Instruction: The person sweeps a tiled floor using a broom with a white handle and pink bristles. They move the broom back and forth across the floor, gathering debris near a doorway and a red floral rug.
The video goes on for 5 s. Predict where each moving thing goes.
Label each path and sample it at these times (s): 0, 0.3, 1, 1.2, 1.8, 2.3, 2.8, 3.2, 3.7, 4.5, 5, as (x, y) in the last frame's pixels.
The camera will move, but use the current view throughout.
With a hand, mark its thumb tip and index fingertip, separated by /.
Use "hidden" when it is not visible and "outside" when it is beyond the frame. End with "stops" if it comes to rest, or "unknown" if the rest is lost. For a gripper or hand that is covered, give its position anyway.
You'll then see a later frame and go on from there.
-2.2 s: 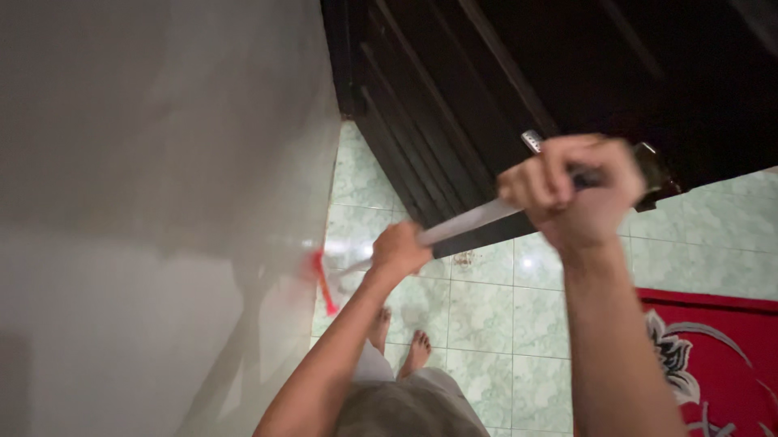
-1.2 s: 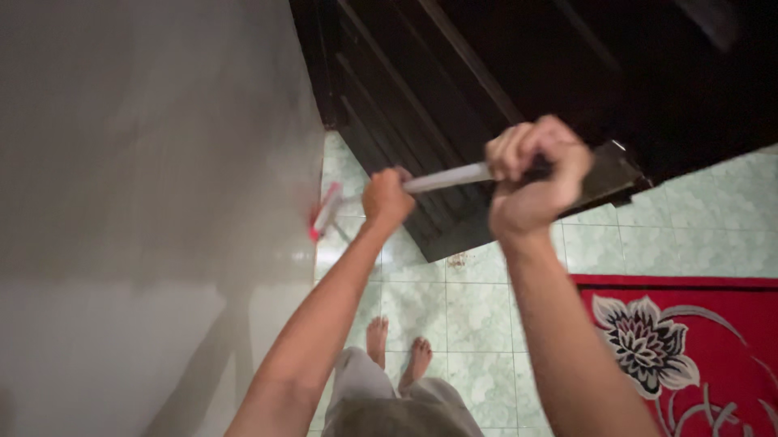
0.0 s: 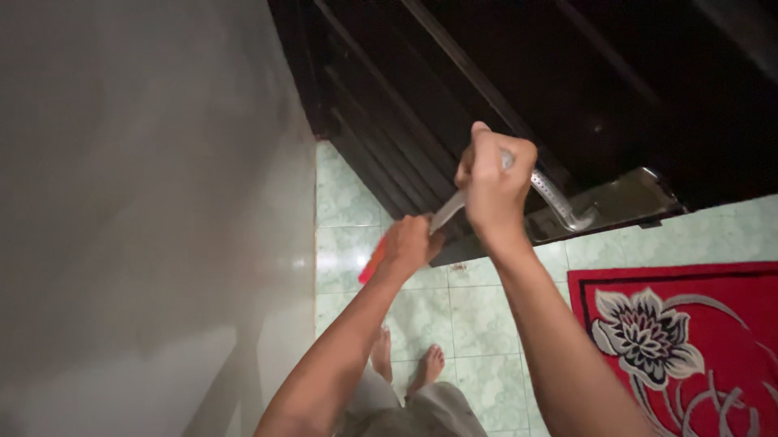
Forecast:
broom with white handle and pink bristles: (438, 221) (442, 192) (327, 112) (289, 81) (340, 156) (419, 244) (449, 295) (541, 301) (725, 436) outside outside
dark wooden door with metal handle: (486, 109) (486, 109) (486, 109) (486, 109) (486, 109) (486, 109) (486, 109) (486, 109) (493, 118) (307, 195) (316, 200)
left hand: (441, 234)/(436, 223) (435, 209)/(436, 196) (349, 125)/(351, 113) (327, 108)/(326, 89) (355, 167)/(352, 163) (420, 242)/(412, 237) (432, 291)/(417, 290) (517, 305)/(500, 292) (576, 249)/(585, 198) (379, 345)/(297, 294) (387, 369)/(279, 383)
right hand: (478, 124)/(477, 180) (524, 80)/(524, 128) (292, 57)/(306, 107) (240, 32)/(278, 86) (306, 72)/(341, 111) (470, 163)/(501, 200) (516, 242)/(549, 280) (643, 267)/(671, 311) outside (593, 360)/(607, 404) (415, 393)/(395, 326)

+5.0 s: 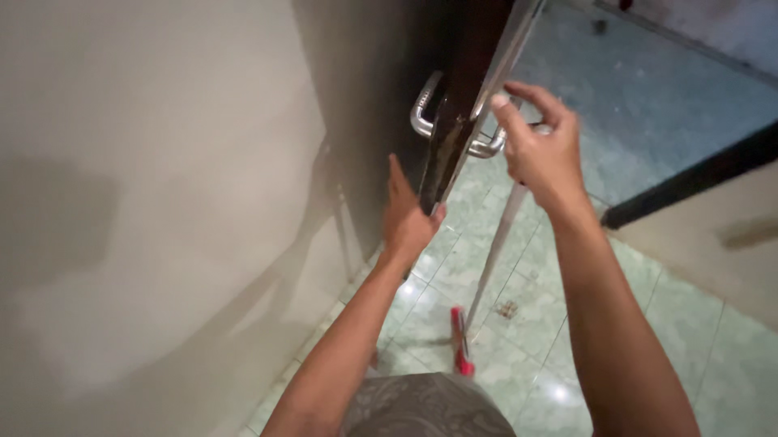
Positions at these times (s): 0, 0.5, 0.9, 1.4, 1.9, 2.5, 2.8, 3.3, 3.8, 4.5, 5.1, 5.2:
broom with white handle and pink bristles: (500, 239) (520, 235) (484, 213) (467, 184) (493, 205) (515, 198) (577, 164) (546, 200) (555, 161) (538, 147) (596, 98) (601, 113)
dark wooden door with metal handle: (462, 103) (452, 97) (446, 96) (434, 106) (415, 83) stops
left hand: (442, 206)/(387, 154) (437, 206)/(397, 189) (403, 192)/(383, 186) (393, 188)/(378, 186) (499, 242)/(486, 196) (511, 210)/(510, 213) (565, 183)/(556, 189) (524, 227)/(522, 224) (538, 179)/(543, 178) (522, 181)/(524, 181) (582, 140)/(581, 140) (583, 161)/(585, 162)
right hand: (495, 97)/(497, 90) (472, 103)/(487, 82) (419, 86)/(439, 108) (403, 60)/(417, 75) (563, 44)/(567, 107) (576, 93)/(583, 147) (764, 20)/(692, 95) (617, 100)/(625, 138) (609, 77)/(618, 117) (607, 43)/(609, 80) outside/(709, 16) outside/(724, 15)

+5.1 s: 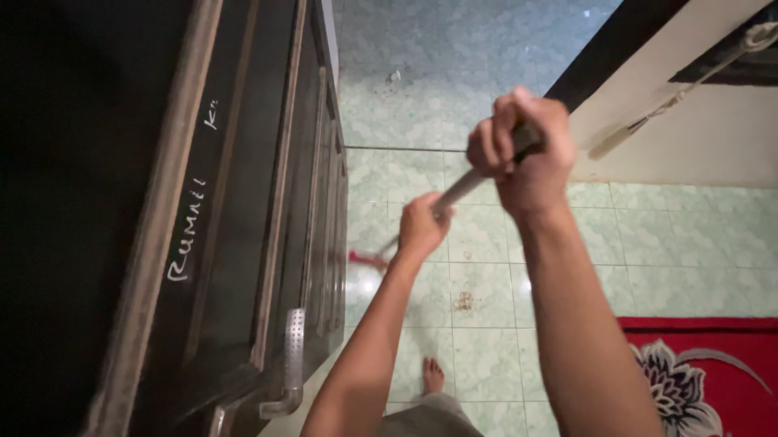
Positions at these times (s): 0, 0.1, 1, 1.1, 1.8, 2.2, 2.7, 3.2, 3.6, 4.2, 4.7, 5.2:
broom with white handle and pink bristles: (441, 205) (456, 227) (534, 333) (554, 347) (533, 334) (496, 342) (545, 347) (489, 282) (577, 287) outside (641, 423) (656, 407)
left hand: (448, 209)/(446, 206) (460, 234)/(462, 230) (516, 323)/(518, 323) (533, 337)/(531, 336) (513, 320)/(513, 317) (482, 329)/(490, 328) (523, 332)/(529, 325) (475, 272)/(482, 268) (563, 299)/(562, 295) outside (598, 418)/(605, 423) (616, 417)/(617, 418)
right hand: (522, 93)/(517, 151) (545, 102)/(534, 157) (666, 302)/(645, 358) (724, 317)/(692, 376) (670, 306)/(650, 363) (575, 288)/(573, 341) (733, 310)/(701, 371) (578, 254)/(568, 306) outside/(774, 315) outside outside outside

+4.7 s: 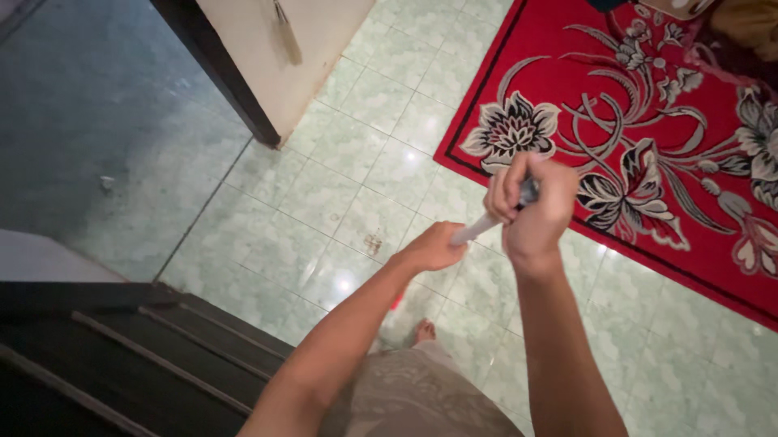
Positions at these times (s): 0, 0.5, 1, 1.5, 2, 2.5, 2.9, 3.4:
broom with white handle and pink bristles: (462, 237) (450, 224) (351, 204) (384, 210) (301, 194) (363, 200) (408, 189) (474, 182)
left hand: (463, 244)/(471, 239) (462, 237)/(466, 234) (366, 220)/(372, 216) (411, 228)/(422, 232) (326, 213)/(333, 204) (385, 218)/(396, 215) (423, 206)/(426, 204) (476, 202)/(484, 196)
right hand: (542, 151)/(522, 197) (574, 133)/(544, 191) (402, 127)/(388, 166) (418, 90)/(403, 137) (347, 113)/(336, 152) (391, 102)/(377, 140) (508, 82)/(485, 132) (542, 86)/(528, 125)

